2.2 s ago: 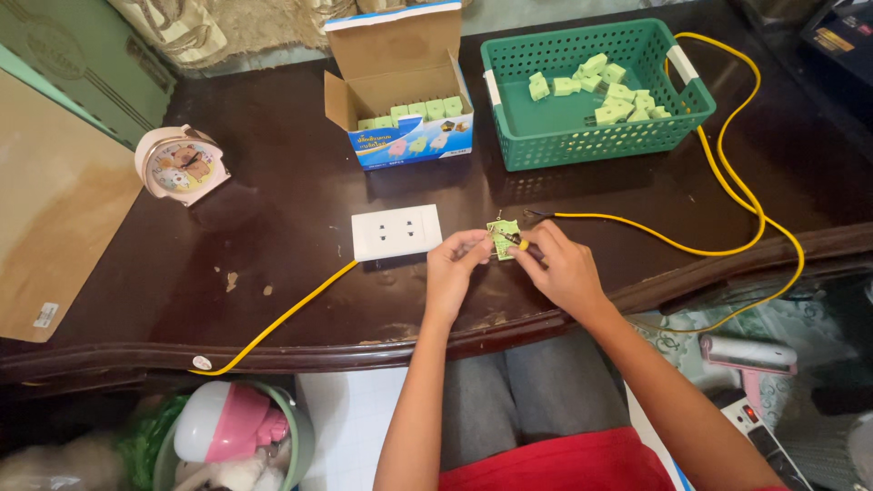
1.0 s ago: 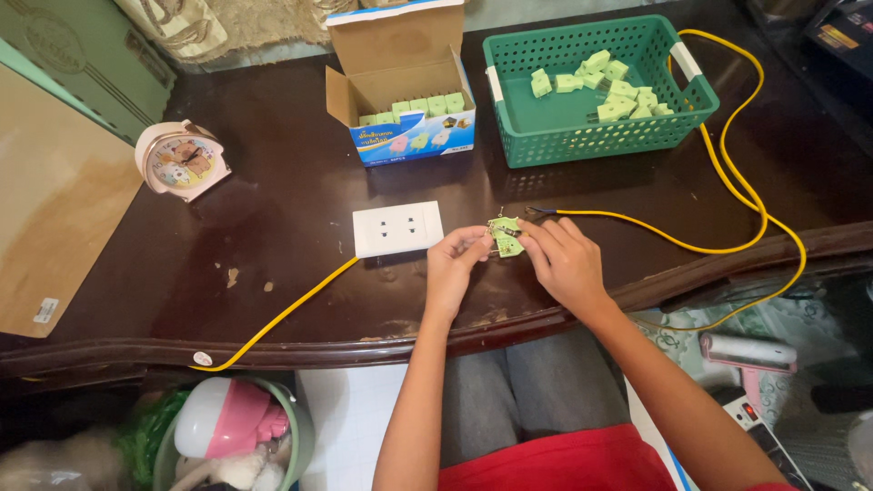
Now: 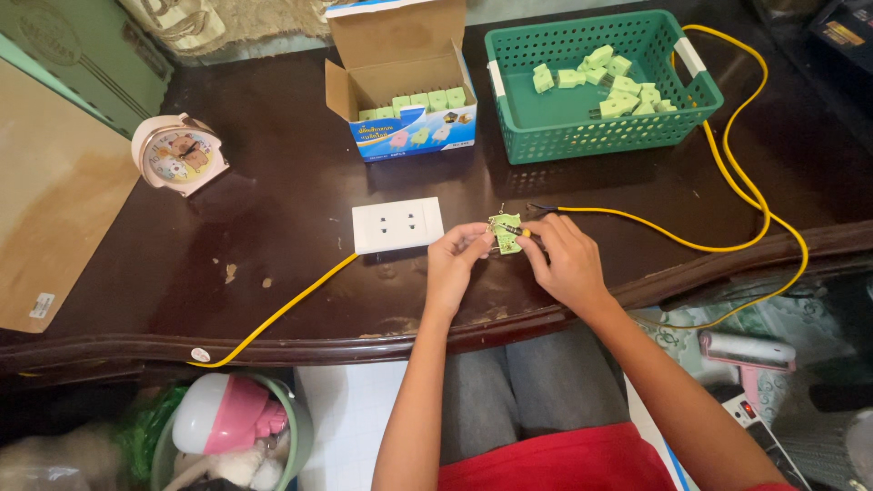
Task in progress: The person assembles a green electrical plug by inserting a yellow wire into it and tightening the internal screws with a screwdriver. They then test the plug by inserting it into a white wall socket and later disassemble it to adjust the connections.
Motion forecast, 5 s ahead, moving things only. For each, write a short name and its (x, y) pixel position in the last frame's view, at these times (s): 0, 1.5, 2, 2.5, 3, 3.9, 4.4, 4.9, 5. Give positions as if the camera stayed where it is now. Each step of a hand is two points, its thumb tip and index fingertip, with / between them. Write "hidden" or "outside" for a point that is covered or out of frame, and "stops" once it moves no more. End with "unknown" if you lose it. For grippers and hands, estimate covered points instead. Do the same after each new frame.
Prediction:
red and yellow screwdriver: (532, 237) (529, 241) (533, 246) (548, 236) (559, 232) (548, 230) (544, 237) hidden hidden
left hand: (493, 233)/(489, 222) (498, 235)/(494, 223) (500, 236)/(498, 225) (496, 229)/(494, 218) (497, 240)/(507, 233) (513, 258)/(503, 244) (503, 257)/(496, 243) (499, 260)/(486, 220) (500, 260)/(485, 216)
right hand: (517, 239)/(521, 229) (520, 238)/(518, 237) (524, 238)/(520, 238) (537, 222)/(541, 223) (547, 213)/(552, 221) (526, 223)/(542, 218) (523, 234)/(536, 217) (497, 236)/(495, 218) (500, 242)/(500, 228)

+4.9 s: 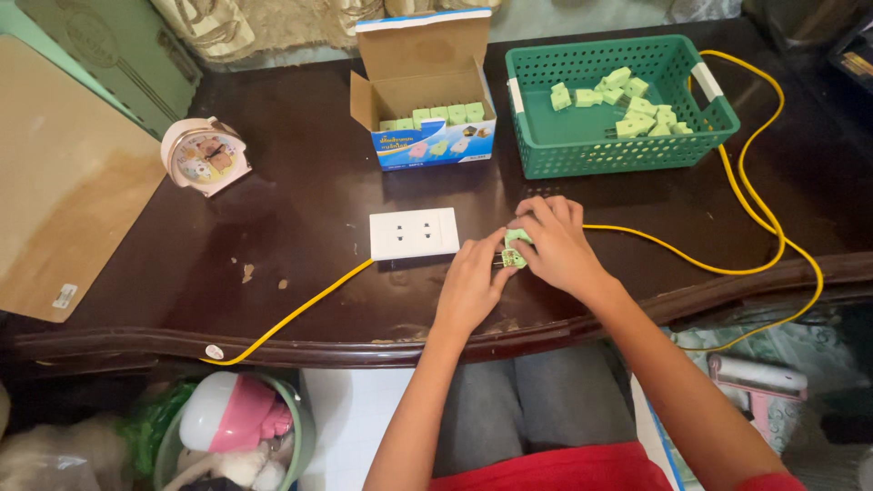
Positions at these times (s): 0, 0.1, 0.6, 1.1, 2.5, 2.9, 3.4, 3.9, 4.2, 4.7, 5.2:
green plug body with metal prongs: (513, 258) (512, 259) (519, 255) (516, 260) (528, 277) (496, 262) (495, 265) (497, 245) (467, 242) (454, 242) (453, 242)
green plug cover half: (518, 237) (521, 244) (523, 251) (516, 256) (528, 275) (495, 261) (494, 264) (497, 246) (466, 242) (453, 242) (451, 242)
small metal screw: (517, 220) (517, 220) (517, 220) (517, 220) (517, 220) (517, 220) (517, 220) (517, 220) (517, 220) (518, 216) (476, 240)
left hand: (514, 271)/(503, 231) (515, 271)/(502, 227) (512, 269)/(493, 229) (487, 252)/(486, 230) (498, 264)/(490, 271) (493, 262)/(487, 264) (491, 265)/(486, 258) (501, 266)/(495, 244) (477, 258)/(470, 239) (459, 249)/(450, 235) (455, 252)/(450, 238)
right hand: (512, 248)/(511, 229) (515, 254)/(516, 239) (519, 269)/(517, 254) (514, 273)/(511, 261) (522, 285)/(527, 277) (504, 260)/(500, 249) (505, 263)/(494, 250) (511, 253)/(502, 243) (476, 273)/(471, 243) (515, 217)/(520, 210) (475, 245)/(476, 241)

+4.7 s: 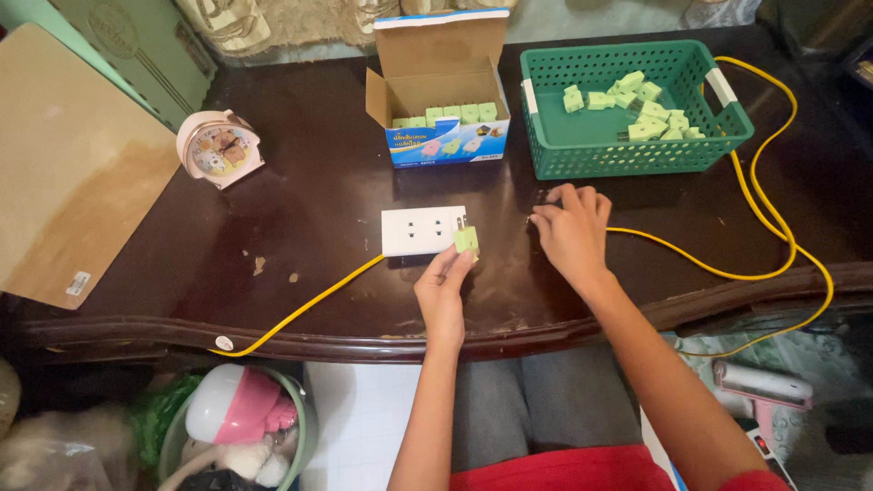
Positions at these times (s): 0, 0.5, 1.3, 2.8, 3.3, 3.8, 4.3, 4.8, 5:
red and yellow screwdriver: (575, 256) (575, 256) (575, 256) (519, 277) (526, 270) (534, 273) (544, 256) (547, 259) (549, 251)
green plug body with metal prongs: (467, 240) (465, 241) (469, 246) (474, 245) (479, 245) (490, 250) (514, 229) (509, 231) (507, 231)
green plug cover half: (467, 240) (465, 241) (469, 246) (474, 245) (479, 245) (490, 250) (514, 229) (509, 231) (507, 231)
small metal screw: (531, 217) (488, 239) (471, 245) hidden hidden hidden hidden hidden hidden
left hand: (471, 248)/(462, 233) (467, 251)/(462, 237) (466, 251)/(469, 243) (472, 256)/(472, 240) (478, 261)/(477, 244) (491, 267)/(486, 249) (518, 233)/(515, 221) (512, 237)/(510, 222) (508, 236)/(506, 220)
right hand: (527, 218)/(532, 211) (488, 244)/(489, 240) (476, 264)/(471, 256) (499, 286)/(515, 268) (512, 270)/(513, 264) (510, 275)/(519, 256) (531, 245)/(534, 223) (519, 257)/(530, 246) (523, 249)/(526, 231)

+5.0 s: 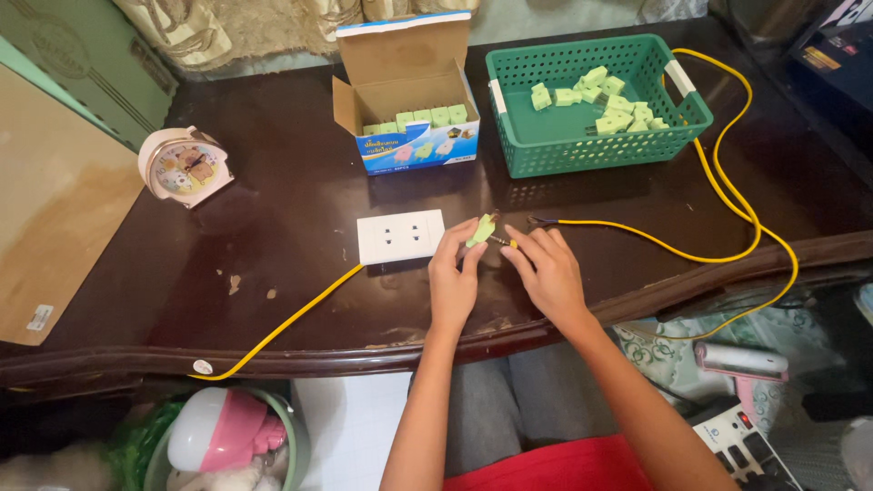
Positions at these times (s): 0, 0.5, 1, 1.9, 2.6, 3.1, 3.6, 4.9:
red and yellow screwdriver: (524, 250) (520, 261) (527, 262) (523, 265) (524, 278) (526, 275) (522, 281) (520, 283)
right hand: (499, 249)/(501, 230) (498, 261)/(512, 247) (500, 259)/(516, 228) (499, 266)/(516, 245) (512, 251)/(501, 261) (516, 254)/(509, 279) (503, 268)/(511, 279) (504, 251)/(488, 281)

